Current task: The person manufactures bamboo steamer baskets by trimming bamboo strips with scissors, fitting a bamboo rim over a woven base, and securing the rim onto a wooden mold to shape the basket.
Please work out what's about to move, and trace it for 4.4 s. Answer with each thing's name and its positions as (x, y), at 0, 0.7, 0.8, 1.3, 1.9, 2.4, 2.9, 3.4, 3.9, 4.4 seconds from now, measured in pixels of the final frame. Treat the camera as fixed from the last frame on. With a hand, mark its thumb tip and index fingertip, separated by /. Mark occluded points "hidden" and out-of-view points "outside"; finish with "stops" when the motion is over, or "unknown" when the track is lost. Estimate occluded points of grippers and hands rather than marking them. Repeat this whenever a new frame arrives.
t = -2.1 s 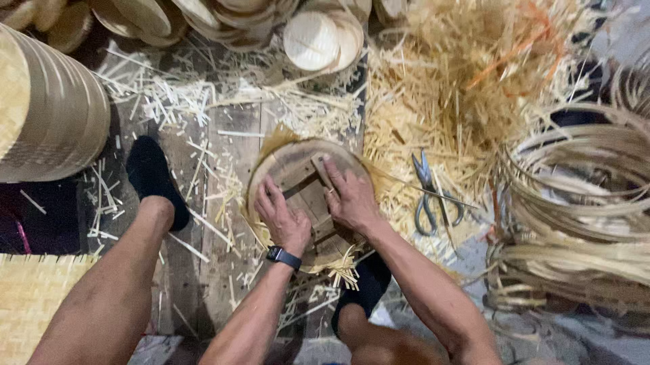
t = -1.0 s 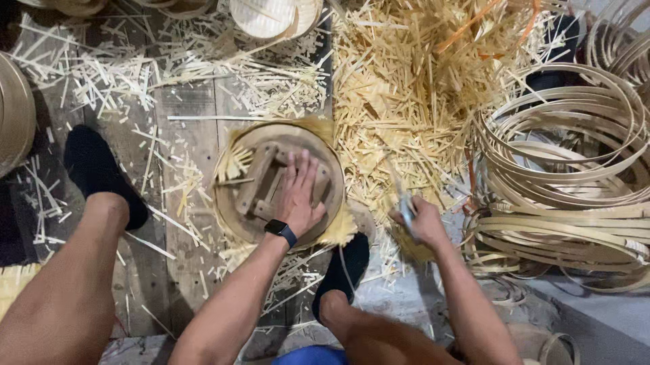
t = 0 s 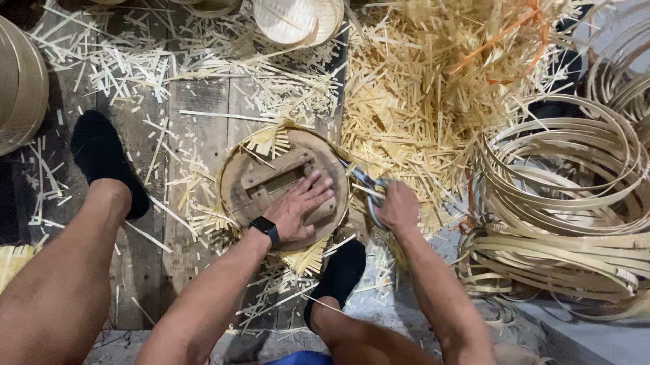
metal scissors: (368, 185) (359, 169) (370, 179) (369, 177) (349, 164) (354, 170) (357, 171) (347, 161) (351, 170) (348, 161)
left hand: (311, 229)/(334, 191) (332, 214)/(306, 174) (329, 225)/(309, 181) (309, 238)/(311, 192) (294, 249)/(306, 203) (332, 201)/(285, 172) (318, 217)/(303, 173) (309, 228)/(309, 179) (333, 193)/(288, 174) (331, 203)/(292, 175)
right hand: (364, 194)/(385, 181) (368, 184)/(382, 185) (381, 185)/(387, 186) (376, 186)/(388, 179) (358, 175)/(380, 167) (356, 185)/(379, 166) (358, 182)/(380, 182) (348, 173)/(374, 168) (356, 186)/(378, 178) (354, 176)/(374, 161)

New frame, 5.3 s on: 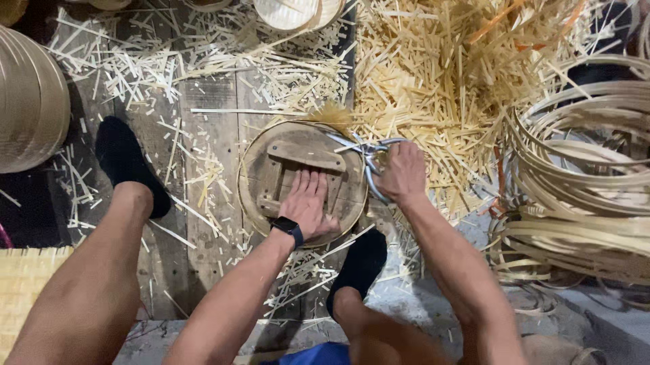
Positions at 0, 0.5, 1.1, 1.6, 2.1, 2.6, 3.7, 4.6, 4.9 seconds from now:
round wooden mold: (303, 184) (304, 187) (296, 187) (292, 189) (291, 191) (288, 197) (284, 199) stops
round woven bamboo basket: (303, 184) (303, 186) (296, 187) (293, 189) (292, 191) (290, 197) (299, 205) (290, 204) (298, 190)
metal scissors: (366, 151) (367, 156) (375, 155) (362, 154) (371, 155) (379, 155) (409, 153) stops
left hand: (333, 219)/(319, 174) (315, 233)/(323, 184) (299, 223)/(323, 191) (333, 211)/(306, 157) (329, 226)/(319, 167) (306, 245)/(327, 191) (345, 158)/(336, 156) (236, 169)/(230, 165) (233, 186)/(228, 193)
right hand: (371, 164)/(394, 155) (380, 166)/(394, 156) (383, 167)/(398, 169) (373, 163)/(390, 164) (371, 167)/(393, 168) (383, 165)/(394, 164) (357, 204)/(360, 205) (358, 213)/(357, 210) (357, 207)/(357, 205)

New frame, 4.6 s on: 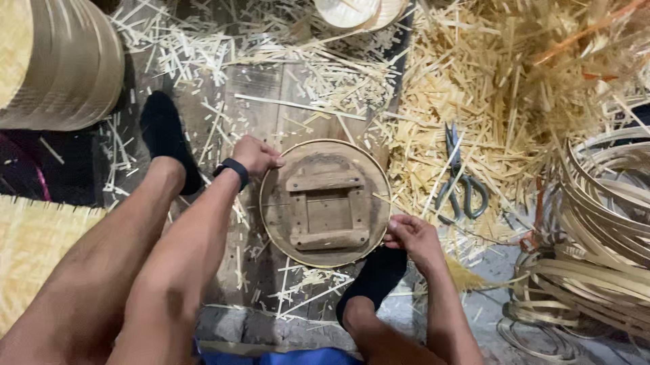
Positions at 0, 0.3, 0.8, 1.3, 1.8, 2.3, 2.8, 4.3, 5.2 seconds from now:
round wooden mold: (326, 204) (326, 204) (326, 204) (326, 204) (357, 159) (404, 202) (401, 164) (319, 153) (319, 153)
round woven bamboo basket: (326, 204) (334, 192) (339, 167) (339, 171) (343, 143) (271, 103) (296, 139) outside (27, 55)
left hand: (280, 163)/(275, 158) (274, 178)/(268, 184) (303, 212)/(296, 213) (283, 187)/(270, 180) (315, 196)/(295, 161) (166, 73)/(190, 92) (214, 82)/(228, 88) (35, 89)/(42, 82) (116, 152)/(117, 142)
right hand: (393, 224)/(391, 221) (392, 218)/(392, 216) (392, 202)/(392, 201) (384, 197)/(402, 185) (348, 172)/(354, 153) (433, 213)/(410, 188) (405, 218)/(406, 212) (395, 195)/(398, 195) (402, 185)/(403, 185)

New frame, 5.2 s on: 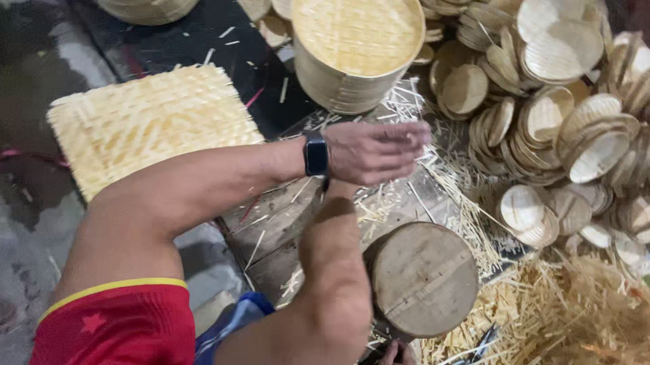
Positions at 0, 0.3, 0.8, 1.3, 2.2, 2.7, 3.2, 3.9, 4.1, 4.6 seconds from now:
square woven bamboo mat: (152, 127) (152, 127) (177, 134) (335, 67) (427, 280) (460, 306) (423, 274) (395, 258) (397, 258) (424, 288)
left hand: (395, 159)/(410, 161) (353, 169)/(370, 160) (242, 184)/(234, 171) (278, 100)/(298, 78) (371, 231)/(366, 225) (392, 298)/(393, 298) (379, 234)/(378, 218) (370, 227)/(368, 201) (375, 227)/(376, 200) (446, 251)/(441, 212)
right hand: (398, 332)/(396, 333) (394, 330)/(393, 331) (389, 337)/(391, 337) (386, 328)/(389, 326) (427, 345)/(443, 357) (392, 302)/(417, 290) (390, 292)/(415, 280) outside outside outside

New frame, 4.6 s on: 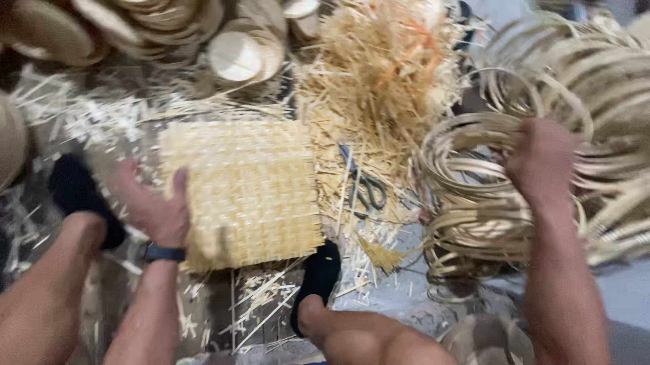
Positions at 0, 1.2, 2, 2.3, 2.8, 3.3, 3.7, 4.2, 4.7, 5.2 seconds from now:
bamboo rim hoop: (528, 114) (213, 168) (235, 197) (240, 196) (237, 195) (244, 211) (252, 215) (251, 197) (252, 199) (263, 193)
left hand: (184, 170)/(136, 159) (108, 186)/(118, 177) (172, 213)/(168, 210) (179, 209)/(172, 206) (176, 205)/(172, 202) (212, 171)/(204, 156) (236, 152)/(235, 152) (236, 136)/(237, 128) (229, 125)/(225, 137) (233, 132)/(224, 135)
right hand: (521, 143)/(521, 143) (292, 158)/(294, 151) (291, 189)/(294, 183) (299, 184)/(303, 180) (298, 185)/(301, 181) (242, 251)/(247, 212) (231, 283)/(220, 250) (227, 240)/(227, 229) (242, 131)/(248, 132) (280, 138)/(289, 154)

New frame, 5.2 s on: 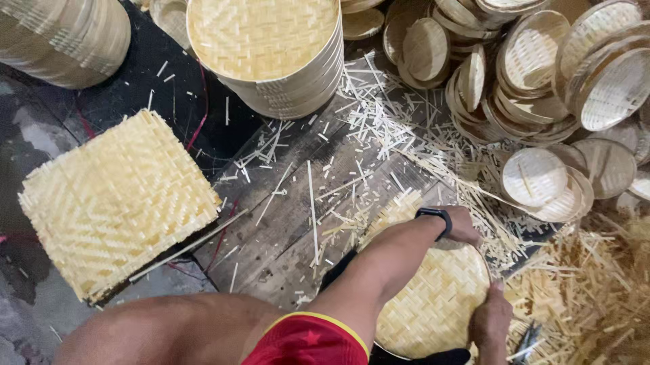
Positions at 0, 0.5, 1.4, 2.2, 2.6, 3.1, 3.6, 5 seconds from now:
round wooden mold: hidden hidden hidden hidden hidden hidden (409, 302) (396, 297)
metal scissors: (526, 343) (526, 343) (526, 343) (526, 343) (526, 343) (526, 343) (526, 343) (461, 363)
square woven bamboo mat: (432, 294) (432, 294) (432, 294) (432, 294) (432, 294) (405, 284) (408, 302) (397, 300)
bamboo rim hoop: (427, 296) (429, 298) (414, 290) (420, 291) (416, 290) (403, 285) (406, 302) (393, 297)
left hand: (477, 245)/(459, 233) (474, 214)/(470, 205) (423, 218)/(420, 204) (408, 213)/(407, 213) (368, 213)/(361, 218) (359, 213)/(363, 241) (371, 220)/(378, 224) (410, 350)/(417, 302)
right hand: (498, 285)/(484, 299) (485, 231)/(484, 222) (439, 218)/(452, 225) (495, 299)/(502, 288) outside (458, 333)/(439, 344) (477, 357)/(458, 339) outside

